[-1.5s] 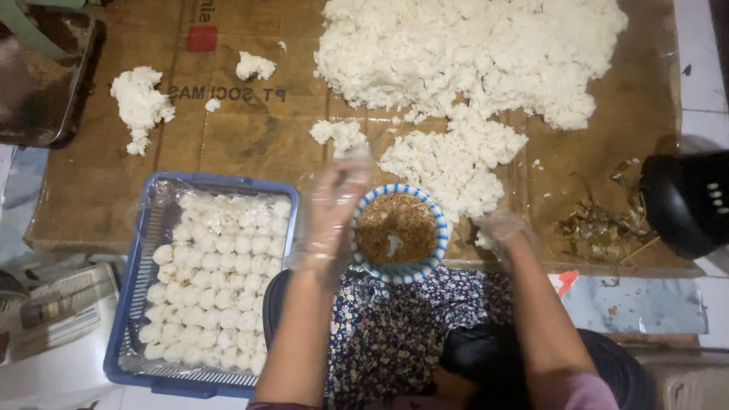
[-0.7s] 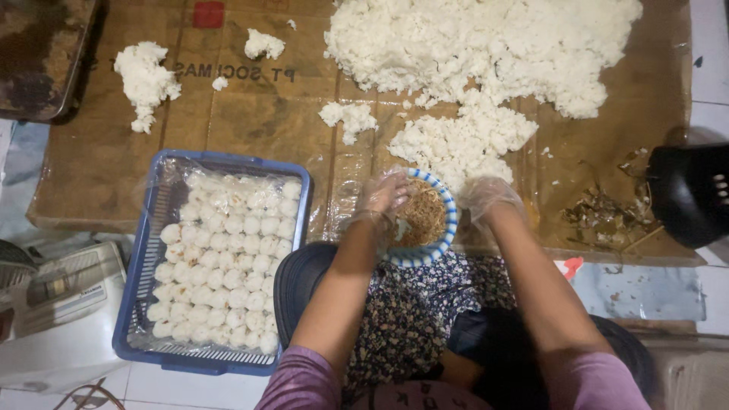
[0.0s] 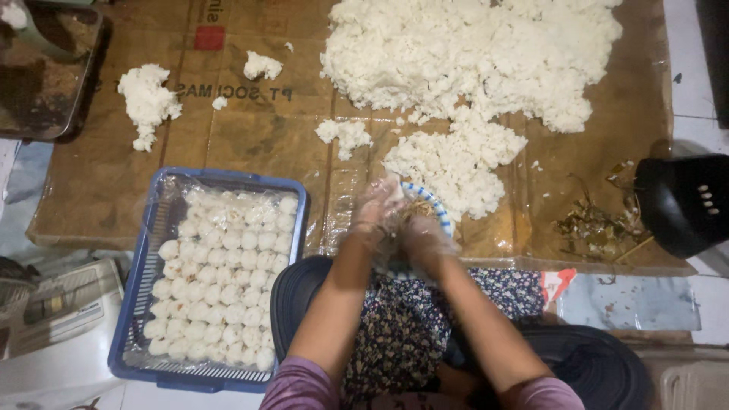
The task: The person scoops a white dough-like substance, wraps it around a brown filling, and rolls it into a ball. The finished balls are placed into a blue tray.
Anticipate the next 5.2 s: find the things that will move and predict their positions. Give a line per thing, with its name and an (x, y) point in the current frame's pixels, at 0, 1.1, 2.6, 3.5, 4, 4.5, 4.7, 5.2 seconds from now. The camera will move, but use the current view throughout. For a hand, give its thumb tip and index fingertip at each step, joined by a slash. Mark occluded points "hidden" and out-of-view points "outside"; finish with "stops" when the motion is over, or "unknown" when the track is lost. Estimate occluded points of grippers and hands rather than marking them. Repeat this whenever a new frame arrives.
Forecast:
white rice ball: (394, 191) (399, 206) (396, 205) hidden hidden hidden hidden hidden
left hand: (388, 179)/(391, 180) (400, 186)/(409, 174) (386, 177)/(386, 183) (394, 184)/(394, 178) (219, 211)/(210, 215) (315, 173)/(300, 164) (406, 189)/(406, 172) (387, 184)/(387, 184)
right hand: (396, 238)/(404, 238) (404, 203)/(401, 201) (396, 207)/(387, 194) (397, 215)/(395, 213) (467, 228)/(476, 220) (461, 251)/(472, 226) (474, 222)/(479, 211) (477, 233)/(480, 222)

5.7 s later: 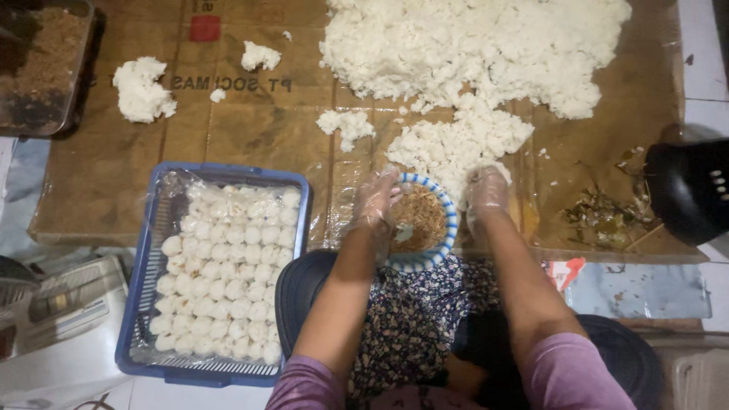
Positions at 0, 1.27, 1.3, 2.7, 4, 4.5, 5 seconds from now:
white rice ball: (494, 172) (397, 188) (398, 187) hidden (400, 191) hidden hidden
left hand: (396, 172)/(396, 171) (400, 175)/(394, 172) (400, 175)/(395, 172) (383, 171)/(399, 186) (381, 166)/(404, 183) (399, 166)/(394, 173) (217, 202)/(192, 205)
right hand: (473, 179)/(472, 173) (390, 246)/(396, 229) (390, 245)/(397, 234) (397, 205)/(396, 184) (422, 191)/(410, 182) (397, 205)/(396, 197) (509, 209)/(522, 204)

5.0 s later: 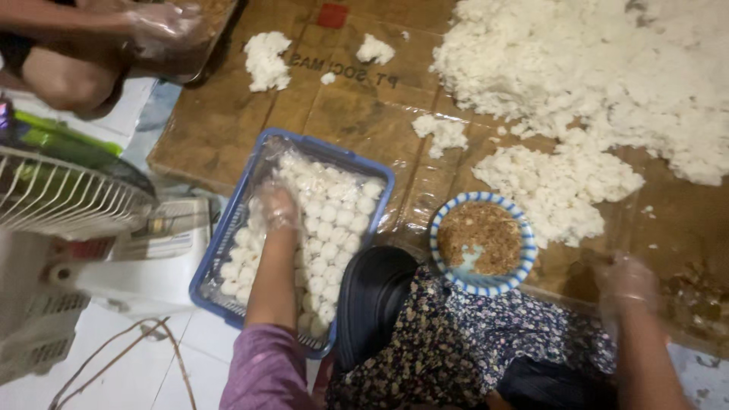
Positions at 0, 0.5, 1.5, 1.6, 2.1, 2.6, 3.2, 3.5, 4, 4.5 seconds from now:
white rice ball: hidden hidden (556, 213) (505, 221) (475, 200) (477, 207) (497, 214) (501, 214) (509, 216) hidden
left hand: (300, 176)/(278, 174) (388, 153)/(367, 138) (509, 198)/(509, 206) (498, 194)/(505, 203) (477, 186)/(473, 181) (477, 197)/(481, 185) (490, 196)/(494, 190) (470, 190)/(486, 203) (481, 186)/(489, 198) (485, 192)/(484, 198)
right hand: (592, 261)/(609, 259) (559, 237)/(570, 230) (558, 213)/(558, 200) (518, 225)/(513, 213) (478, 257)/(476, 249) (482, 233)/(483, 239) (511, 219)/(510, 207) (482, 226)/(485, 199) (538, 189)/(507, 206) (487, 212)/(484, 207)

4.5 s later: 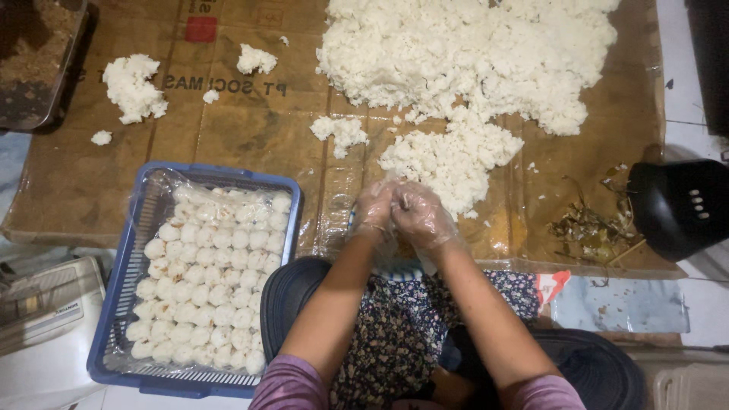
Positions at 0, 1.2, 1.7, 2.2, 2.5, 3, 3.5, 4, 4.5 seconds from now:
left hand: (393, 180)/(395, 187) (408, 192)/(410, 180) (267, 209)/(263, 203) (294, 209)/(283, 201) (397, 202)/(397, 177) (372, 177)/(393, 190) (390, 186)/(392, 187) stops
right hand: (392, 201)/(389, 196) (465, 195)/(472, 190) (471, 209)/(480, 198) (465, 222)/(470, 220) (447, 224)/(444, 210) (400, 205)/(402, 188) (383, 251)/(389, 246) (399, 203)/(394, 199) (410, 209)/(403, 197)

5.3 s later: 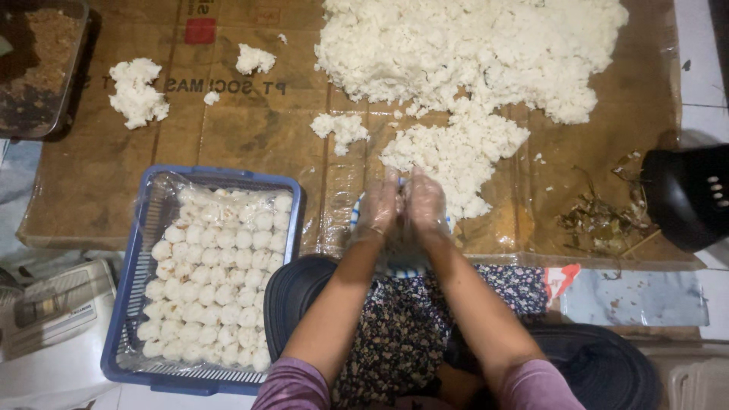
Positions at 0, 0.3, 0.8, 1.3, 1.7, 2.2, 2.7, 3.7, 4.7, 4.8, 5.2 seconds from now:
left hand: (392, 176)/(393, 189) (376, 170)/(382, 178) (391, 172)/(386, 180) (386, 171)/(395, 189) (344, 172)/(343, 172) (266, 189)/(263, 195) (341, 171)/(321, 172) (404, 176)/(404, 174) (400, 172)/(406, 170) (403, 170)/(408, 171) (392, 162)/(412, 178)
right hand: (411, 174)/(400, 182) (390, 200)/(382, 170) (389, 206)/(386, 204) (394, 200)/(386, 196) (398, 211)/(395, 214) (479, 187)/(479, 170) (496, 203)/(494, 200) (548, 171)/(565, 158) (462, 220)/(464, 214) (467, 220)/(468, 214) (398, 197)/(400, 179)

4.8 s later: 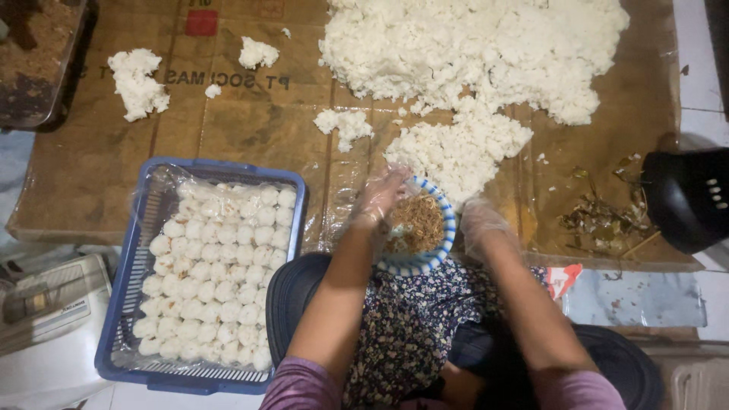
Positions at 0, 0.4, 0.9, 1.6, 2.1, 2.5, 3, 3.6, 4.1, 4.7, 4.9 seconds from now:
white rice ball: hidden hidden (398, 181) (399, 198) (405, 189) (400, 181) (394, 171) (391, 185) (325, 184) (244, 182) hidden
left hand: (405, 168)/(410, 169) (394, 160)/(413, 177) (399, 176)/(386, 176) (401, 182)/(407, 183) (386, 163)/(405, 179) (390, 164)/(404, 176) (382, 161)/(393, 169) (384, 161)/(394, 182) (403, 184)/(401, 187) (253, 171)/(240, 167) (259, 197)/(252, 200)
right hand: (468, 220)/(468, 214) (401, 195)/(403, 178) (392, 227)/(395, 220) (407, 188)/(407, 185) (420, 200)/(409, 185) (390, 214)/(389, 185) (407, 179)/(402, 161) (418, 190)/(407, 193) (403, 208)/(399, 206) (478, 213)/(480, 208) (470, 212)/(475, 214)

